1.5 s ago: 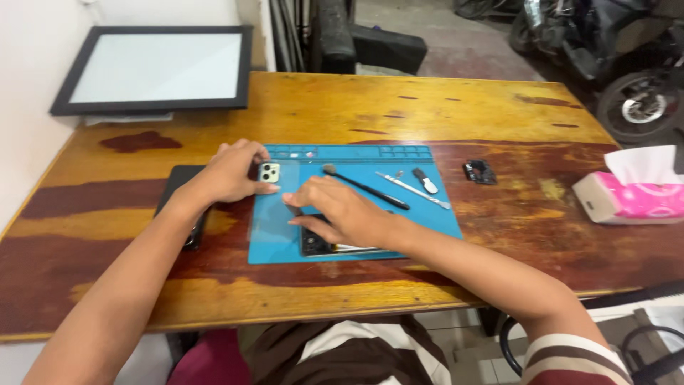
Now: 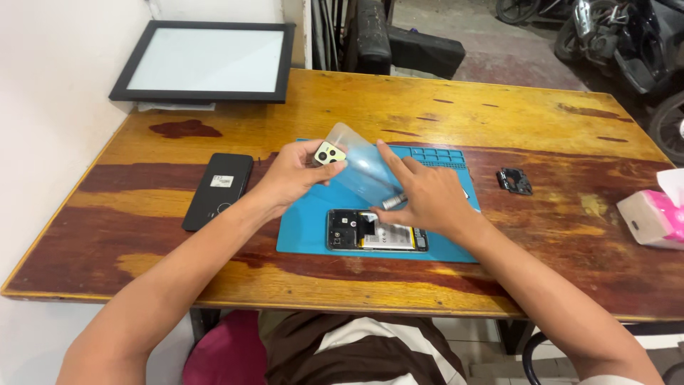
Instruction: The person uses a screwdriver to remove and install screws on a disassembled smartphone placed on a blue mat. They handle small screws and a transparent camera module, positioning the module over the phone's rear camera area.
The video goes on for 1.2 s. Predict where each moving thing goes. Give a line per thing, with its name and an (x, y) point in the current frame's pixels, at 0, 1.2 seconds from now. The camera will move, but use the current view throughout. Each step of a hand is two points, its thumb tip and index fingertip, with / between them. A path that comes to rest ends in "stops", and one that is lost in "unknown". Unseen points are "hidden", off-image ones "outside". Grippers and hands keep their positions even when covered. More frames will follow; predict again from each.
transparent phone back cover: (366, 167) (382, 165)
pale square camera lens module: (329, 155) (348, 166)
silver screwdriver: (394, 201) (416, 192)
right hand: (373, 216)/(380, 141) (396, 208)/(399, 141)

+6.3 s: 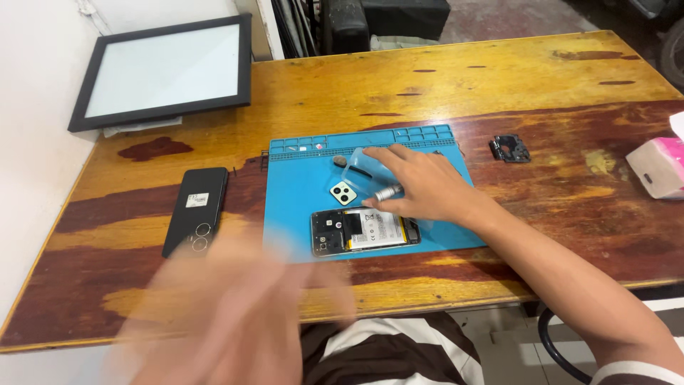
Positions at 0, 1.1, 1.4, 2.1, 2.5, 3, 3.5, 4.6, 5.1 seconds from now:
transparent phone back cover: (379, 180) (382, 180) (383, 177) (384, 171) (385, 170) (386, 160) (385, 160) (391, 167) (392, 170)
pale square camera lens module: (343, 194) (353, 175) (355, 178) (356, 176) (356, 177) (353, 174) (355, 171) (362, 179) (364, 180)
right hand: (368, 207)/(366, 150) (376, 215)/(360, 163) (377, 210)/(361, 157) (377, 207)/(362, 154) (379, 207)/(360, 153) (372, 198)/(357, 167) (382, 199)/(363, 158) (372, 199)/(372, 169) (372, 199)/(373, 167)

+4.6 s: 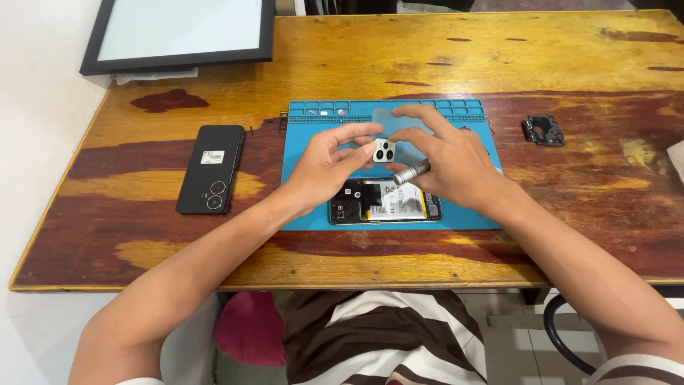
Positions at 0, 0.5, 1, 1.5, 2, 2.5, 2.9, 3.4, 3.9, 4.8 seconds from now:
transparent phone back cover: (415, 141) (416, 144) (420, 147) (451, 136) (410, 151) (390, 182) (378, 194) (376, 197) (406, 154) (400, 175)
pale square camera lens module: (383, 151) (385, 152) (389, 156) (394, 169) (382, 162) (360, 194) (351, 206) stops
silver screwdriver: (411, 172) (415, 173) (414, 179) (400, 191) (418, 180) (396, 204) (385, 214) (385, 217) (418, 172) (411, 192)
left hand: (371, 149)/(383, 129) (371, 149)/(381, 130) (375, 157)/(383, 133) (381, 165)/(393, 144) (365, 142)/(375, 129) (346, 170)/(354, 147) (333, 188)/(349, 162) (334, 181)/(346, 163) (340, 222)/(349, 196) (339, 225)/(351, 187)
right hand: (391, 173)/(394, 141) (391, 173)/(397, 139) (395, 174)/(403, 145) (388, 188)/(388, 151) (396, 191)/(382, 147) (379, 218)/(365, 185) (366, 230)/(353, 200) (367, 238)/(353, 194) (390, 186)/(384, 138) (390, 214)/(375, 164)

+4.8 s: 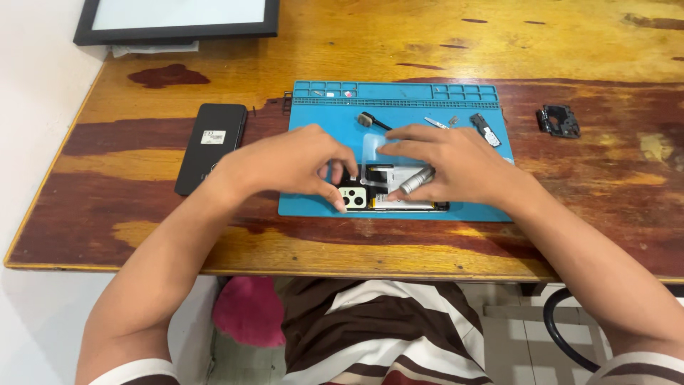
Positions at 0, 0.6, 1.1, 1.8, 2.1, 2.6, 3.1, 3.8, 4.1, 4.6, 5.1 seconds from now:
transparent phone back cover: (406, 163) (385, 188) (384, 189) (384, 188) (384, 188) (384, 189) (385, 188) (385, 188) (385, 187) (392, 188) (395, 186)
silver screwdriver: (417, 181) (392, 200) (387, 195) (400, 192) (398, 192) (399, 193) (399, 192) (439, 171) (441, 179) (440, 179) (440, 140)
left hand: (342, 212)/(355, 174) (339, 213)/(349, 161) (338, 216)/(346, 163) (339, 215)/(351, 164) (338, 215)/(355, 169) (335, 217)/(351, 167) (340, 218)/(356, 168) (354, 219)/(366, 167) (357, 219)/(366, 169) (360, 219)/(369, 166) (374, 217)/(378, 144)
right hand: (394, 202)/(381, 151) (371, 229)/(363, 174) (369, 230)/(359, 175) (383, 221)/(379, 177) (382, 220)/(378, 177) (383, 219)/(378, 178) (385, 220)/(380, 179) (439, 215)/(428, 166) (440, 218)/(428, 169) (439, 218)/(426, 174) (434, 153)/(434, 134)

